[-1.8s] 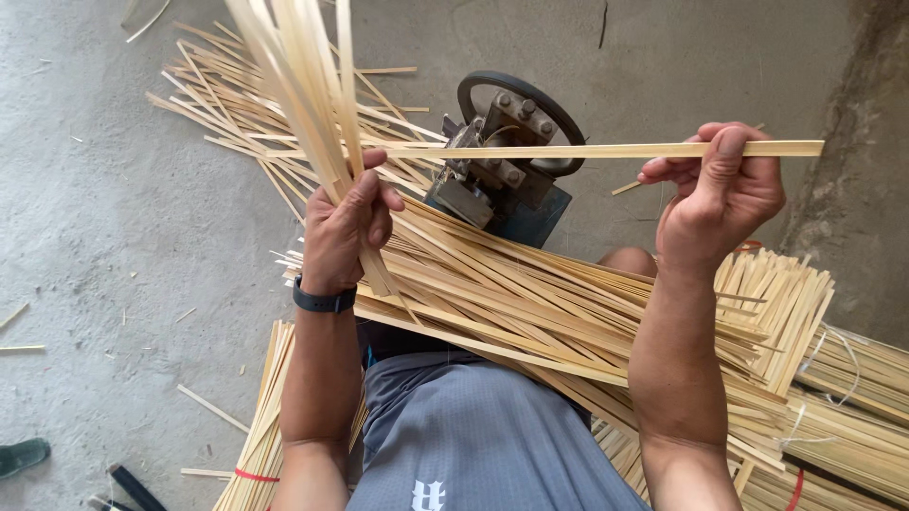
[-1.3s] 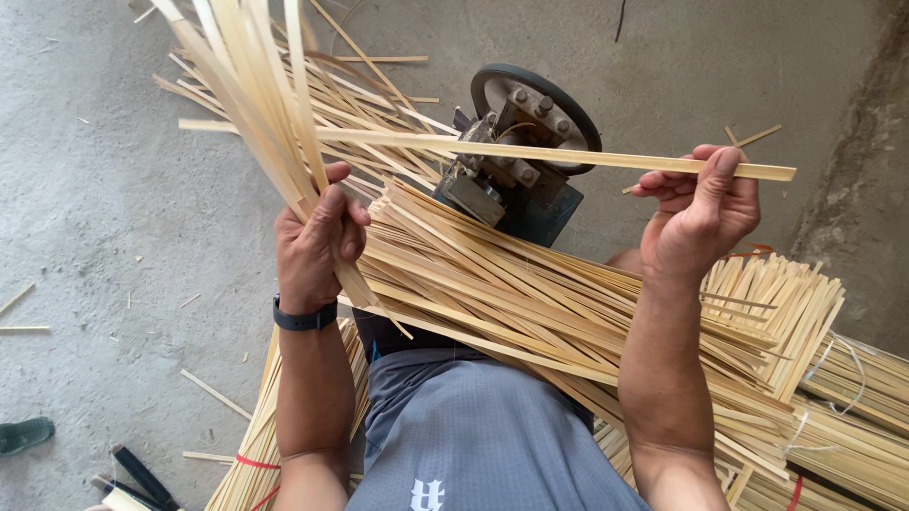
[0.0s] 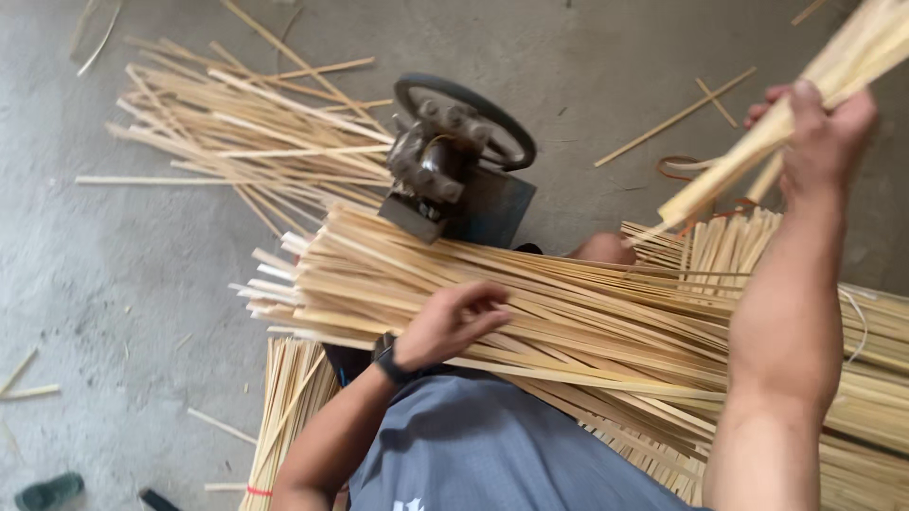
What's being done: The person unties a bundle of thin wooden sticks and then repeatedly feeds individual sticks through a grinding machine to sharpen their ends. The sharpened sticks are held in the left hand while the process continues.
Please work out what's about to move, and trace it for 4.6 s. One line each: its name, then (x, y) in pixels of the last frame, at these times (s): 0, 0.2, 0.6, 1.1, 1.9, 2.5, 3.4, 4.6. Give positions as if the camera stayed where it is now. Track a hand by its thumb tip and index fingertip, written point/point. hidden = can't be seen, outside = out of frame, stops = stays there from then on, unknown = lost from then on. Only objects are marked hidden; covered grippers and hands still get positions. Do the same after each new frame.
bunch of thin wooden strips: (810, 97) (776, 62) (628, 60) stops
flat wooden stick: hidden hidden hidden (595, 256) (510, 195) (288, 98) hidden hidden
flat wooden stick: hidden hidden hidden hidden hidden (554, 250) (590, 221) (272, 99)
left hand: (506, 320)/(508, 296) (465, 299)/(466, 281) (435, 284)/(435, 269) (429, 277)/(428, 263) (317, 126)/(314, 115) (338, 117)/(332, 110) (336, 107)/(336, 102) (252, 88)/(254, 72)
right hand: (802, 90)/(806, 80) (693, 134)/(703, 131) (487, 268)/(498, 247) (531, 244)/(532, 237) (563, 216)/(567, 219) (516, 241)/(520, 234) (591, 223)/(603, 231) (533, 245)/(530, 241)

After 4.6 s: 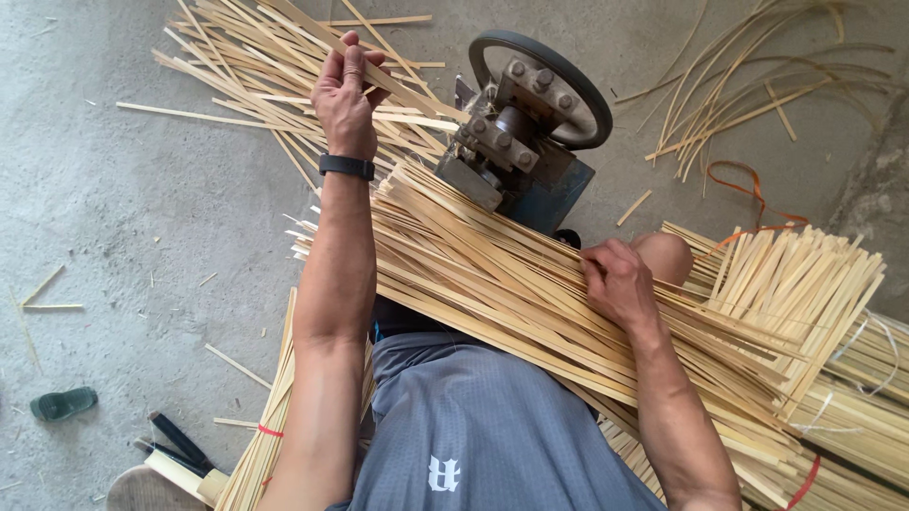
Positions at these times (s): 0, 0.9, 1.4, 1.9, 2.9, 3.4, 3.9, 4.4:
flat wooden stick: (362, 64) (358, 98) (333, 19) (771, 108) stops
flat wooden stick: hidden hidden hidden (641, 276) (561, 192) (383, 55) (360, 67) (381, 65)
flat wooden stick: hidden hidden hidden hidden hidden (615, 264) (687, 271) (567, 189)
left hand: (350, 50)/(354, 35) (374, 95)/(383, 93) outside outside (410, 69)/(414, 70) (408, 58)/(417, 55) (357, 50)/(375, 44) (404, 59)/(408, 69)
right hand: (588, 261)/(586, 257) (609, 283)/(606, 275) (600, 280)/(599, 273) (576, 260)/(597, 257) (606, 226)/(612, 228) (567, 253)/(574, 250) (701, 279)/(709, 285) (614, 223)/(619, 225)

